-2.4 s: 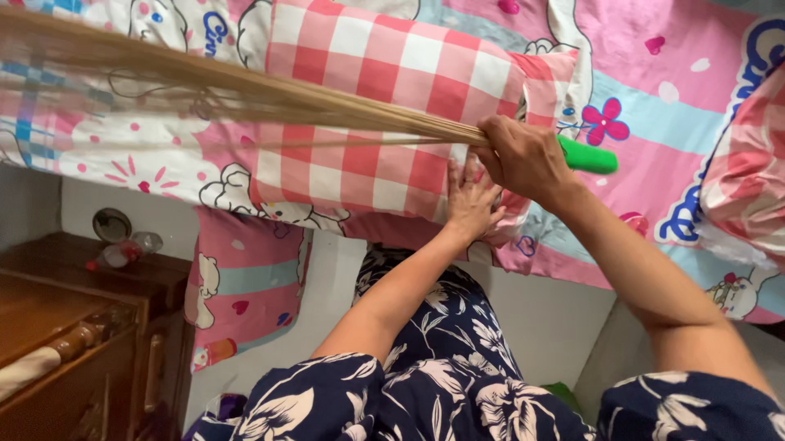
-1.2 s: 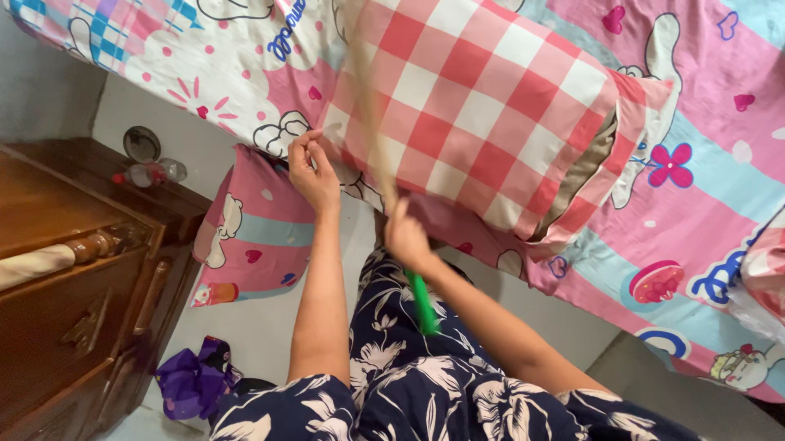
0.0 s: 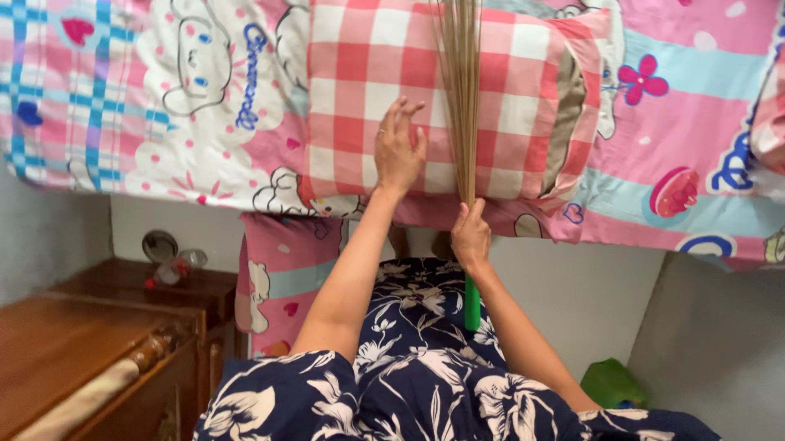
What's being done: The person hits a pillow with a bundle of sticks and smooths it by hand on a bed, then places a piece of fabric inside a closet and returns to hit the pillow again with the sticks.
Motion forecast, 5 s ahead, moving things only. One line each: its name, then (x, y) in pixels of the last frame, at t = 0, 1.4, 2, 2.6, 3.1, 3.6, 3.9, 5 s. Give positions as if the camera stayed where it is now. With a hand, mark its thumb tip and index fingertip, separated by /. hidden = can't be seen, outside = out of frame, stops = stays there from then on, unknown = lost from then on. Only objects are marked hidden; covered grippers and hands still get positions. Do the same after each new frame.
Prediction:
stick broom with green handle: (464, 123) (687, 138) (611, 135) (577, 141) (557, 146) (571, 151) (565, 148) (608, 100)
red and white checked pillow: (442, 104) (446, 98) (459, 103) (459, 102) (458, 105) (458, 100) (461, 100) (449, 97)
left hand: (420, 131)/(419, 103) (536, 138)/(544, 101) (559, 119)/(560, 72) (546, 112)/(542, 78) (578, 103)/(564, 105) (565, 80)/(553, 79) (564, 77)/(550, 73) (558, 109)/(549, 105)
right hand: (464, 205)/(473, 206) (587, 193)/(606, 186) (581, 196)/(581, 194) (539, 203)/(541, 203) (518, 200)/(532, 192) (540, 202)/(550, 195) (544, 223)/(550, 217) (494, 142)/(487, 139)

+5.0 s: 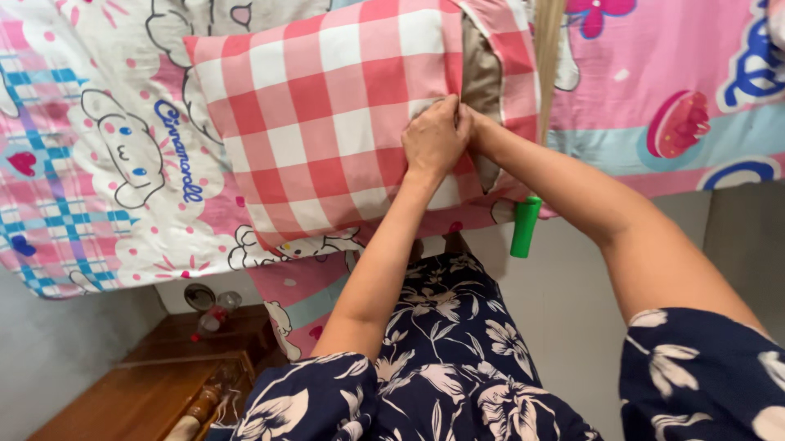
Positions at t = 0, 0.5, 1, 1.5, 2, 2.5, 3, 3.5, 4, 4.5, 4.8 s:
red and white checked pillow: (362, 116) (356, 109) (245, 125) (294, 92) (301, 93) (299, 99) (299, 103) (290, 104) stops
left hand: (465, 109)/(455, 106) (415, 116)/(413, 98) (438, 147)/(442, 135) (385, 108)/(393, 121) (425, 133)/(425, 119) (421, 121)/(416, 102) (416, 131)/(413, 100) (407, 125)/(408, 72) (405, 146)/(404, 117) (398, 174)/(395, 177) (393, 175)/(390, 183)
right hand: (441, 134)/(432, 133) (412, 139)/(414, 138) (370, 130)/(371, 122) (379, 135)/(383, 120) (413, 104)/(448, 80) (436, 99)/(445, 101) (409, 97)/(414, 108) (419, 90)/(416, 103) (400, 86)/(407, 99) (406, 96)/(406, 85) (432, 85)/(403, 67)

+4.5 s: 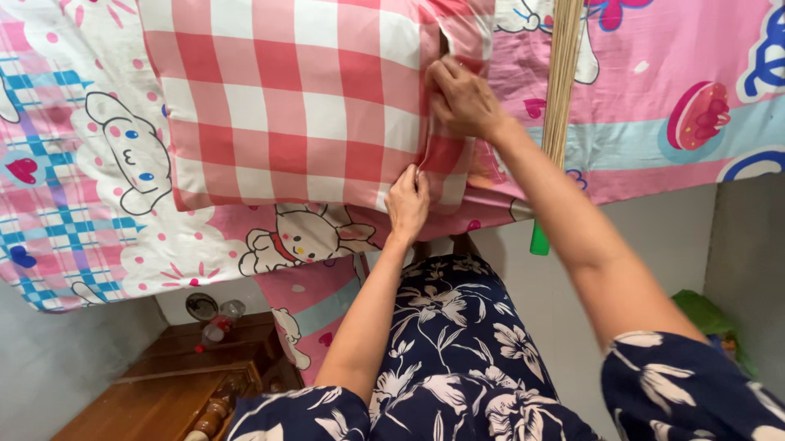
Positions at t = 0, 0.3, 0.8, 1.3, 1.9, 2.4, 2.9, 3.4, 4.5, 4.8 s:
stick broom with green handle: (561, 80) (561, 80) (561, 80) (561, 80) (561, 80) (565, 51) outside (247, 120) (257, 16) (250, 238)
red and white checked pillow: (313, 98) (311, 100) (313, 107) (294, 137) (295, 138) (298, 138) (300, 137) (286, 130) stops
left hand: (423, 170)/(419, 173) (417, 171)/(414, 180) (402, 174)/(402, 176) (363, 219)/(354, 229) (423, 169)/(401, 141) unknown
right hand: (432, 90)/(432, 79) (459, 77)/(430, 60) (431, 49)/(431, 43) (417, 114)/(425, 110) (407, 95)/(425, 99) (534, 96)/(579, 74) (552, 45)/(554, 39) (362, 130)/(349, 93) (377, 17)/(392, 5) (341, 72)/(334, 58)

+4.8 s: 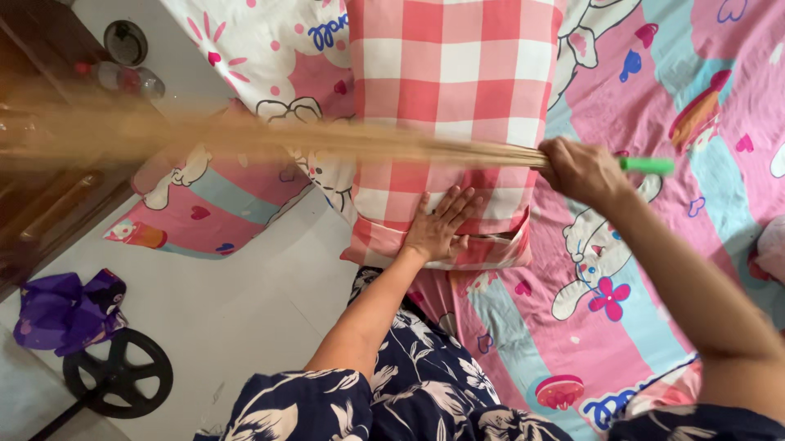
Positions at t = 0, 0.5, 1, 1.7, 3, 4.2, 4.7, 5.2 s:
stick broom with green handle: (380, 145) (514, 8) (444, 134) (576, 127) (564, 178) (665, 35) stops
red and white checked pillow: (448, 110) (451, 106) (451, 110) (452, 120) (461, 119) (455, 104) (485, 78) (518, 81)
left hand: (466, 238)/(476, 199) (466, 237)/(476, 198) (465, 238)/(476, 198) (469, 232)/(480, 199) (468, 233)/(479, 198) (436, 139)/(384, 109) (420, 122)/(376, 125) (465, 190)/(459, 181)
right hand: (539, 160)/(549, 151) (547, 50)/(570, 46) (516, 148)/(531, 139) (562, 205)/(569, 208) (554, 212)/(555, 212) (538, 180)/(540, 190) (585, 110)/(578, 124) (494, 187)/(509, 187)

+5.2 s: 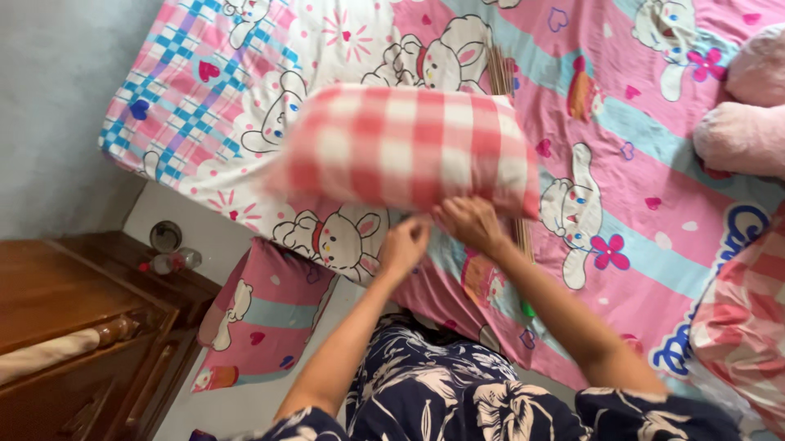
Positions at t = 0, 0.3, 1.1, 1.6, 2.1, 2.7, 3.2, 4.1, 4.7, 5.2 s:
red and white checked pillow: (411, 147) (410, 184) (413, 182) (416, 186) (411, 189) (401, 207) (350, 250) (245, 315) (232, 309) (232, 309)
left hand: (423, 223)/(418, 219) (406, 219)/(399, 196) (384, 189)/(355, 154) (378, 166)/(345, 140) (342, 154)/(296, 160) (316, 204)/(275, 221) (254, 321)/(201, 345) (131, 431)/outside (188, 392)/(169, 390) (210, 367)/(182, 361)
right hand: (434, 212)/(443, 207) (436, 220)/(446, 191) (439, 186)/(475, 151) (450, 174)/(486, 143) (472, 152)/(519, 136) (449, 170)/(494, 141) (362, 230)/(396, 182) (184, 333)/(201, 277) (192, 376)/(191, 343) (210, 361)/(206, 332)

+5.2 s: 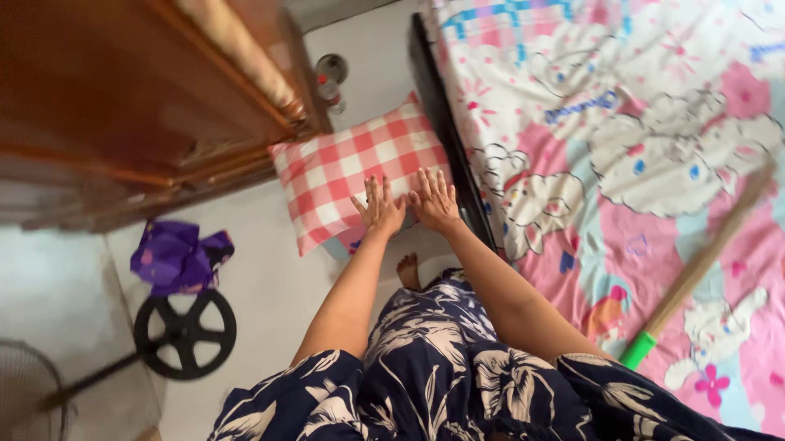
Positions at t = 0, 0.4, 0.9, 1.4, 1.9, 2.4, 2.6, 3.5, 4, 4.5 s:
stick broom with green handle: (697, 267) (697, 267) (697, 267) (687, 269) (671, 247) (701, 233) (667, 218) (639, 235) (641, 248) (680, 243)
left hand: (404, 197)/(383, 174) (497, 208)/(486, 178) (616, 272)/(611, 244) (652, 306)/(648, 278) (705, 256)/(670, 243) (745, 250)/(735, 256) (692, 240)/(689, 244) (661, 251)/(660, 245) (665, 264)/(659, 266) (722, 258)/(707, 268)
right hand: (412, 194)/(422, 170) (509, 210)/(530, 191) (617, 283)/(644, 280) (642, 334)/(680, 344) (641, 323)/(659, 329) (660, 303)/(678, 308) (674, 294)/(673, 297) (654, 294)/(651, 293) (633, 318)/(635, 319) (642, 312)/(660, 318)

